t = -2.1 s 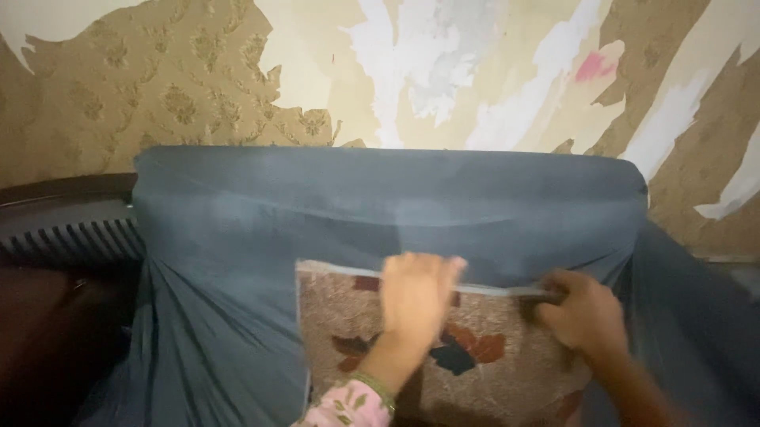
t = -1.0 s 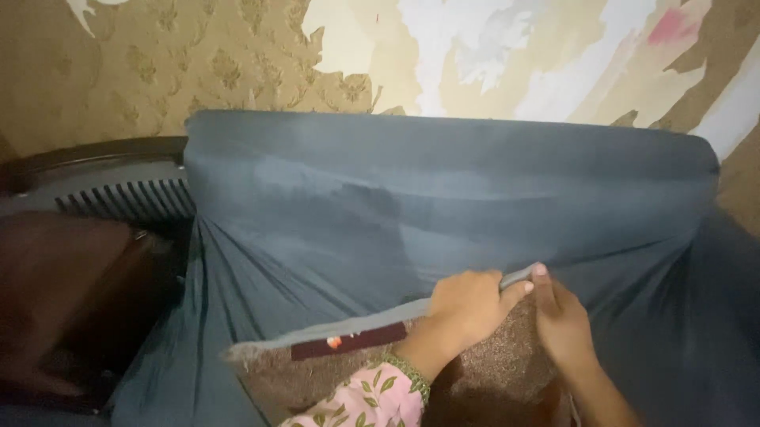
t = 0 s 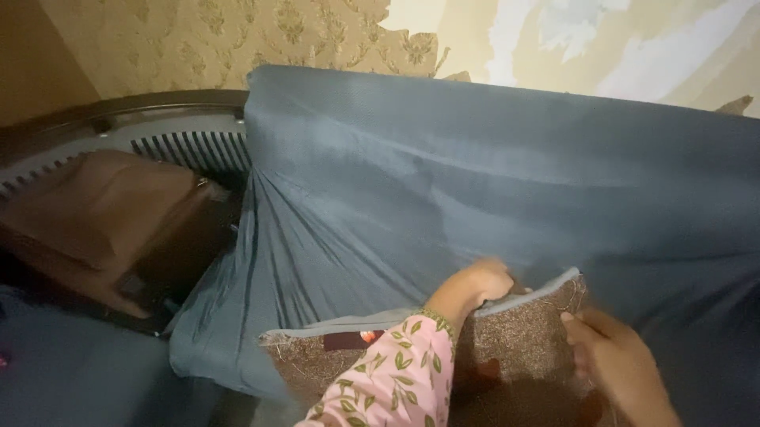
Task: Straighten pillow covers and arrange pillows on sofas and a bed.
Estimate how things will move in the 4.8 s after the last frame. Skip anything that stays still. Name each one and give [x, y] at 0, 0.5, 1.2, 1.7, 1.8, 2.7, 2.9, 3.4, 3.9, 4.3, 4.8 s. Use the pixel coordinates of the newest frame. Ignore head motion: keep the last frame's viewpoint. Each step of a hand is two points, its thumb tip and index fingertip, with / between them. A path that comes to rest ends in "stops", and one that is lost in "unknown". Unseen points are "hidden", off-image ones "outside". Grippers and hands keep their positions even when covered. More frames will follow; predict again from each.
brown leaf-patterned pillow cover: [457, 385] [443, 380] [433, 380] [429, 367] [435, 356] [465, 340] [452, 333] [456, 334] [557, 372] outside outside
left hand: [513, 285]/[511, 288] [540, 257]/[518, 274] [504, 272]/[474, 269] [455, 293]/[434, 283] [456, 291]/[440, 278] [400, 296]/[374, 268] [368, 277]/[346, 258] [424, 262]/[402, 242] [477, 344]/[461, 317] [624, 354]/[576, 310] outside/[756, 366]
right hand: [570, 317]/[574, 336] [518, 320]/[529, 345] [509, 306]/[510, 277] [480, 270]/[473, 245] [459, 271]/[448, 260] [450, 273]/[459, 261] [426, 273]/[426, 254] [422, 291]/[441, 243] [566, 285]/[591, 283] outside outside

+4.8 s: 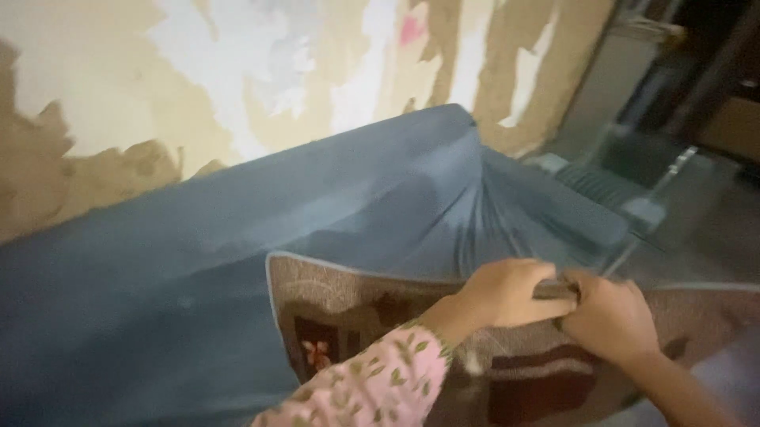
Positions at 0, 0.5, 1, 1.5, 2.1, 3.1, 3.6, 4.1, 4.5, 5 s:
brown leaf-patterned pillow cover: [540, 368] outside outside hidden hidden hidden hidden hidden hidden hidden
left hand: [570, 310]/[543, 291] [638, 383]/[591, 352] outside unknown
right hand: [561, 310]/[560, 283] outside outside unknown

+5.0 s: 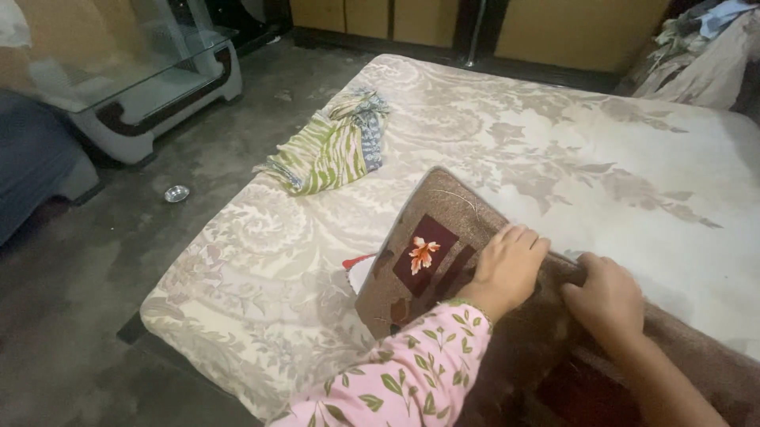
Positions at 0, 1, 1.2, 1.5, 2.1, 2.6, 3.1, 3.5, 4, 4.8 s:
brown leaf-patterned pillow cover: [546, 356] [491, 374] [469, 373] [469, 373] [469, 373] hidden hidden hidden hidden hidden
left hand: [534, 266]/[544, 244] [502, 300]/[473, 287] [478, 296]/[452, 283] [436, 288]/[408, 272] [274, 203]/[267, 200] [86, 198]/[89, 197] outside outside outside outside
right hand: [570, 289]/[577, 265] [515, 301]/[539, 286] [496, 297]/[524, 285] [459, 282]/[493, 274] [315, 206]/[349, 183] [147, 196]/[183, 172] outside/[42, 186] outside outside outside

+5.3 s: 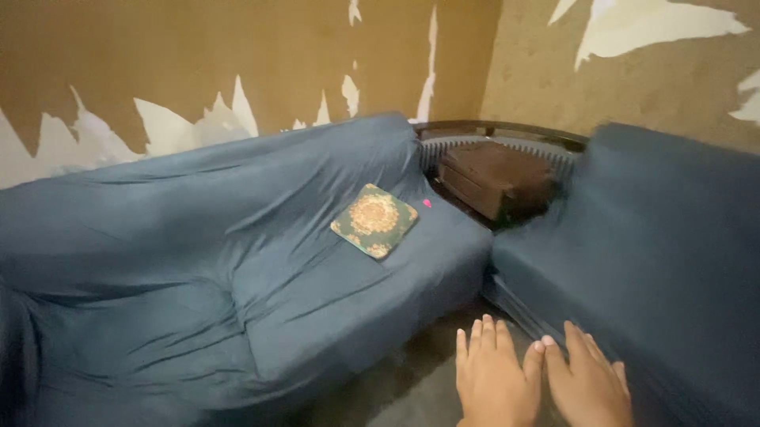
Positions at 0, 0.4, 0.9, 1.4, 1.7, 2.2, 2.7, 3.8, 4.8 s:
green floral cushion cover: [374, 218] [374, 218] [374, 218] [374, 218] [374, 218] [374, 218] [474, 198] [482, 226] [493, 190]
left hand: [538, 345]/[495, 321] [493, 258]/[467, 249] [477, 198]/[455, 195] [474, 182]/[455, 181] [468, 174]/[452, 175] [479, 196]/[470, 191] [476, 235]/[479, 214] [484, 242]/[476, 226] [507, 215]/[494, 211]
right hand: [548, 340]/[574, 323] [502, 264]/[524, 255] [481, 208]/[494, 202] [480, 196]/[494, 192] [476, 189]/[490, 187] [485, 203]/[498, 198] [479, 225]/[489, 209] [476, 233]/[484, 228] [495, 218]/[506, 217]

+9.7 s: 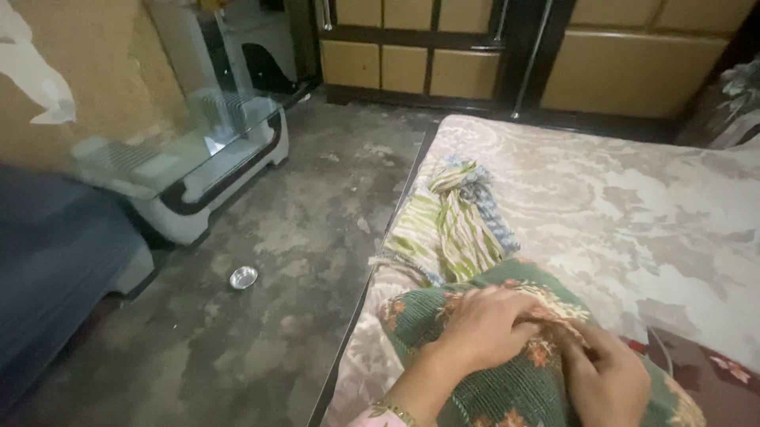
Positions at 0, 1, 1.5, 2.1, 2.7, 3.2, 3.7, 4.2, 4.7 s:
green floral cushion cover: [534, 344] [544, 323] [512, 361] [512, 361] hidden hidden hidden hidden hidden
left hand: [534, 324]/[540, 308] [545, 300]/[555, 298] [519, 294]/[507, 290] [408, 265]/[385, 248] [274, 265]/[258, 255] [78, 284]/[67, 284] outside outside outside
right hand: [563, 337]/[577, 325] [570, 318]/[571, 305] [528, 305]/[538, 290] [428, 265]/[444, 252] [309, 264]/[326, 248] [145, 283]/[166, 261] [44, 261]/[72, 234] [5, 215]/[28, 198] outside

